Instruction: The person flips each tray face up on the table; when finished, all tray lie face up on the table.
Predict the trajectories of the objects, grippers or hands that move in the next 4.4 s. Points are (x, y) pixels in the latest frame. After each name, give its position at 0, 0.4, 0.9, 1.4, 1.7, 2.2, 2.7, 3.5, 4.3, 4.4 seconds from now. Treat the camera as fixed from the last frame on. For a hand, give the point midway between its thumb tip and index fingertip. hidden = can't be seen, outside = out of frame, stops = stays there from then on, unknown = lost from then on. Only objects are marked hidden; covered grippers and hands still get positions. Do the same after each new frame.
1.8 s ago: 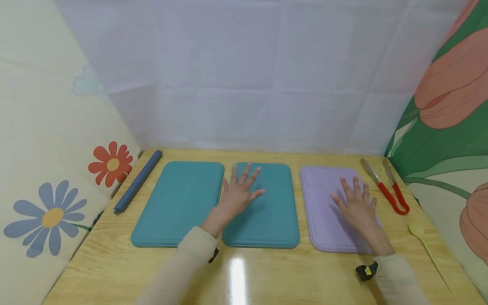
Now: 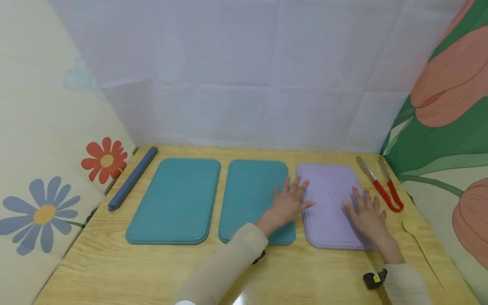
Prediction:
purple tray: (335, 205) (335, 205) (335, 205) (335, 205) (335, 205) (335, 204) (338, 204) (342, 204) (344, 201) (345, 200)
left hand: (295, 190) (306, 197) (305, 202) (301, 207) stops
right hand: (331, 193) (331, 195) (331, 196) (329, 198) (329, 197) (331, 196) (338, 190) (354, 191) (355, 185) (356, 185)

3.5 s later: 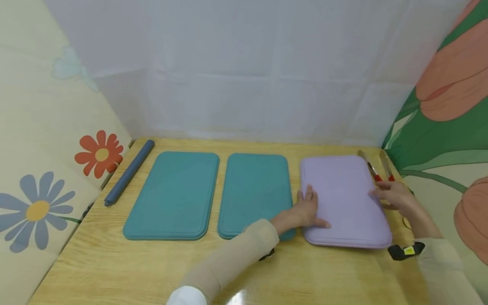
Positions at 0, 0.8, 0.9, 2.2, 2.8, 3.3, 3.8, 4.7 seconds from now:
purple tray: (343, 200) (345, 197) (346, 196) (346, 193) (341, 192) (339, 189) (336, 187) (327, 188)
left hand: (305, 206) (304, 204) (304, 203) (313, 208) (343, 210) (356, 220) (358, 214) (323, 203)
right hand: (356, 187) (357, 182) (358, 181) (351, 163) (346, 158) (341, 155) (333, 153) (318, 187)

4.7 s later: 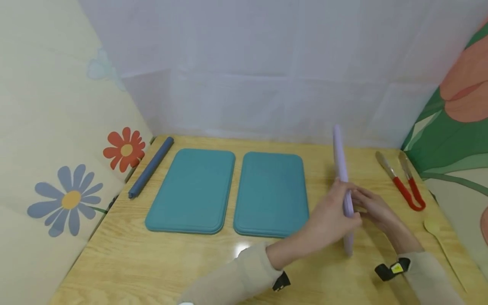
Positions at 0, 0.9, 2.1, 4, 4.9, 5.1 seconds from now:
purple tray: (344, 188) (350, 195) (362, 207) stops
left hand: (340, 201) (330, 191) (313, 180) (306, 180) (246, 179) (243, 183)
right hand: (334, 186) (339, 206) (367, 206) (370, 187) (296, 177) (286, 177)

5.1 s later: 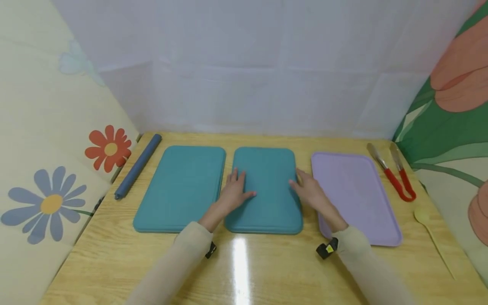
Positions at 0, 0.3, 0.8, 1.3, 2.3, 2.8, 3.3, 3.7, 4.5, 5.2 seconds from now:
teal tray: (264, 190) (264, 190) (265, 190) (265, 189) (268, 193) (273, 193) (273, 191) (275, 188) (277, 182) (277, 175)
left hand: (234, 180) (230, 183) (232, 185) (233, 185) (237, 193) (242, 211) (241, 221) (238, 220) (250, 216) (265, 207)
right hand: (278, 173) (275, 175) (273, 175) (277, 173) (284, 172) (288, 169) (289, 165) (289, 159) (287, 146) (278, 135)

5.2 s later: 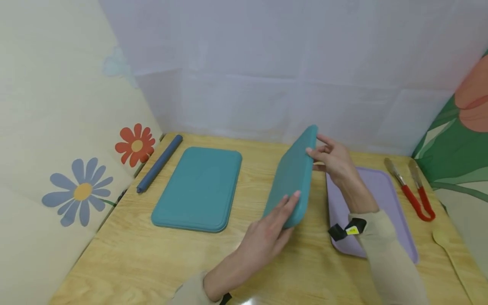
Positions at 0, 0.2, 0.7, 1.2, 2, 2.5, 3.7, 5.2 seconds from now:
teal tray: (291, 180) (290, 178) (282, 170) (274, 181) (280, 186) (282, 193) (280, 198) (281, 200)
left hand: (278, 210) (283, 209) (264, 195) (236, 182) (230, 173) (235, 169) (233, 183) (234, 187)
right hand: (295, 141) (291, 141) (289, 155) (284, 182) (291, 188) (297, 188) (299, 184) (301, 185)

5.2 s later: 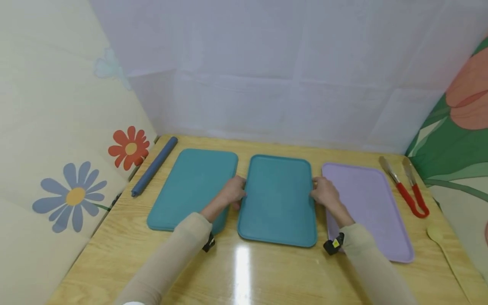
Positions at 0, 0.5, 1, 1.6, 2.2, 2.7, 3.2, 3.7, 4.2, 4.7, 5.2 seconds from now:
left hand: (230, 188) (213, 172) (174, 177) (170, 184) stops
right hand: (298, 185) (289, 176) (252, 173) (211, 176) (205, 181) (205, 183) (205, 182) (208, 177) (213, 174) stops

